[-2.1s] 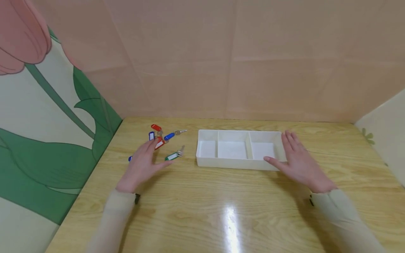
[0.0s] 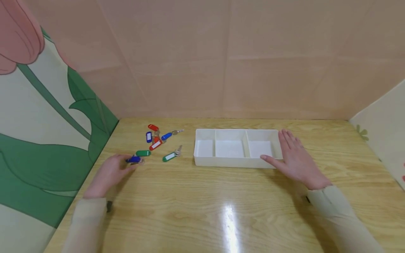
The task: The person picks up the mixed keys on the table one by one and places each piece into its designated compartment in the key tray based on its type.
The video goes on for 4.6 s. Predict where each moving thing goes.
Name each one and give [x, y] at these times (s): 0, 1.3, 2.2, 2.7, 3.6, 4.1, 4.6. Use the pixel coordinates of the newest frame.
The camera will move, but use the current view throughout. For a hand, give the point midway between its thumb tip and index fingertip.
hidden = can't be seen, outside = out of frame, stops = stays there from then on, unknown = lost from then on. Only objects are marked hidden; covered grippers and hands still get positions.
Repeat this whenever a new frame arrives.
key with dark blue tag: [135, 160] [135, 161] [135, 155] [138, 154] [150, 146] [158, 143] [164, 141]
left hand: [141, 162] [139, 161] [142, 153] [145, 149] [152, 142] [159, 138] [167, 136]

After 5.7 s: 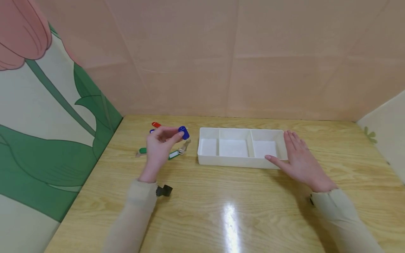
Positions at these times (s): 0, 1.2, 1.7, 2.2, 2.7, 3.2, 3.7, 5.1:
key with dark blue tag: [185, 136] [211, 140] [227, 145] [243, 146] [253, 136] [259, 129] [266, 129] [270, 152]
left hand: [188, 131] [215, 134] [232, 139] [247, 141] [258, 131] [265, 122] [272, 120] [269, 125]

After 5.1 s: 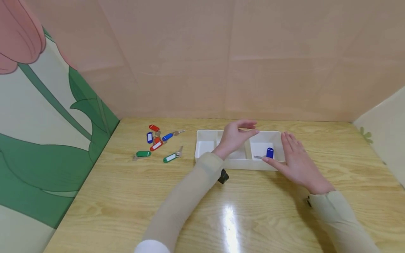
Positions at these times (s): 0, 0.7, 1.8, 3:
left hand: [266, 127] [259, 122] [235, 117] [204, 121]

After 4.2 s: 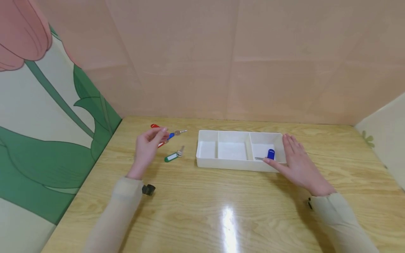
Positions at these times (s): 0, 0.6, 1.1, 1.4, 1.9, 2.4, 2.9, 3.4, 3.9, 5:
left hand: [174, 129] [171, 130] [170, 130] [172, 129] [173, 122] [176, 117] [176, 118] [178, 128] [178, 135] [175, 137]

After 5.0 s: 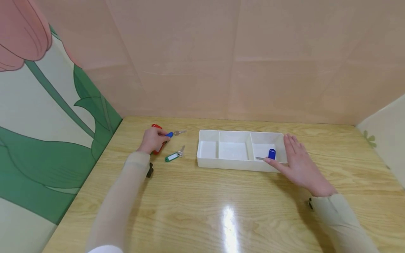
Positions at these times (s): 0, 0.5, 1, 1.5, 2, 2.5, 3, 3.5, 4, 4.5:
key with bright blue tag: [173, 134] [173, 133] [171, 130] [172, 127] [172, 127] [174, 125] [181, 124] [182, 124] [183, 125] [188, 126]
left hand: [176, 137] [177, 132] [176, 125] [178, 124] [178, 124] [180, 122] [187, 121] [189, 120] [190, 121] [195, 122]

